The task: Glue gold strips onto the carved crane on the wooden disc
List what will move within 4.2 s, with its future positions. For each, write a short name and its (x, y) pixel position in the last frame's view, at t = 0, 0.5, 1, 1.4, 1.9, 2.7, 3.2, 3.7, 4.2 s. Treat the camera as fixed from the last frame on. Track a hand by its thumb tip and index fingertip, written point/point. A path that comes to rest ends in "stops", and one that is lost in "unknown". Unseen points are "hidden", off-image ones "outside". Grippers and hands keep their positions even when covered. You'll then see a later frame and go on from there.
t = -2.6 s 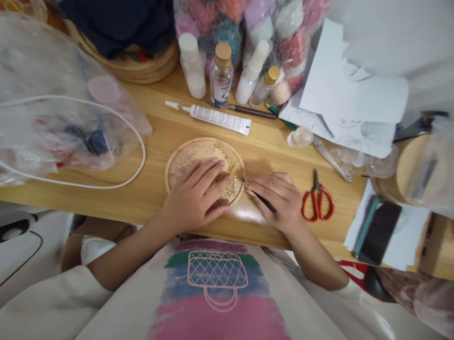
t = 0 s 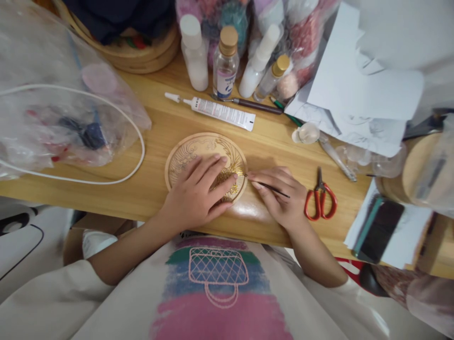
black tweezers: (270, 187) (293, 172) (296, 169) (298, 170) (299, 171) (282, 184) (275, 175) (273, 182) (271, 182)
right hand: (255, 184)/(246, 180) (277, 171)/(270, 169) (285, 168)/(276, 168) (288, 170)/(281, 169) (287, 170)/(280, 169) (261, 181)/(263, 176) (252, 174)/(252, 169) (253, 180)/(251, 180) (253, 179)/(248, 180)

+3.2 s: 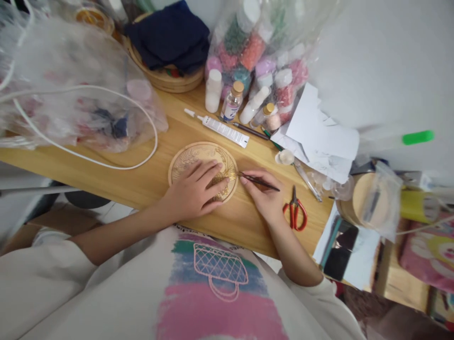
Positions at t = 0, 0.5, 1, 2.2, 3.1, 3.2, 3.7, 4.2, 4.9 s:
right hand: (242, 179)/(243, 175) (242, 184)/(241, 183) stops

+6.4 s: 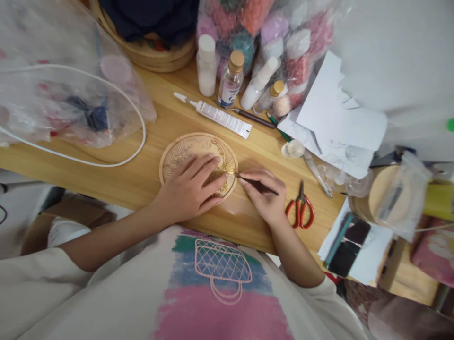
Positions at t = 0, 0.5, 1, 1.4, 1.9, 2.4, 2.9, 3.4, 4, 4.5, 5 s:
black tweezers: (258, 185) (265, 180) (266, 179) (266, 179) (266, 179) (267, 180) (265, 181) (259, 185) stops
right hand: (241, 180)/(238, 179) (246, 176)/(246, 173) (246, 176)/(246, 173) (247, 175)/(247, 173) (247, 175)/(247, 173) (248, 175)/(247, 174) (246, 177)/(246, 176) (241, 181)/(238, 178) stops

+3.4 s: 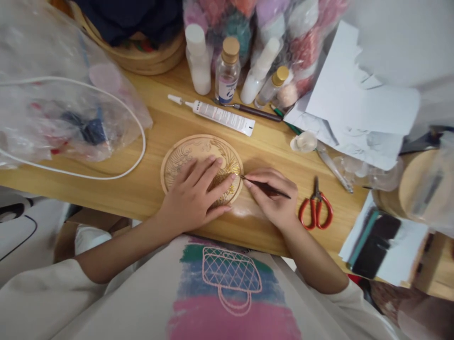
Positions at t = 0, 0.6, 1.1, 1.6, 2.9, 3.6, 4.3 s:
black tweezers: (267, 187) (264, 188) (266, 187) (263, 187) (265, 186) (273, 184) (286, 183)
right hand: (247, 183)/(243, 182) (246, 183)/(240, 181) (246, 182)/(242, 182) (245, 182)/(240, 180) (246, 180)/(242, 180) (252, 179)/(249, 177) (263, 175)/(261, 174)

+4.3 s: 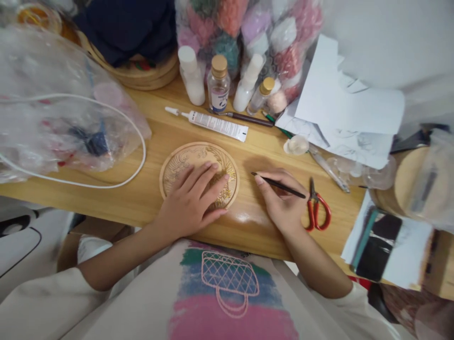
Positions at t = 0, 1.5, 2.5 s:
black tweezers: (279, 185) hidden (306, 160)

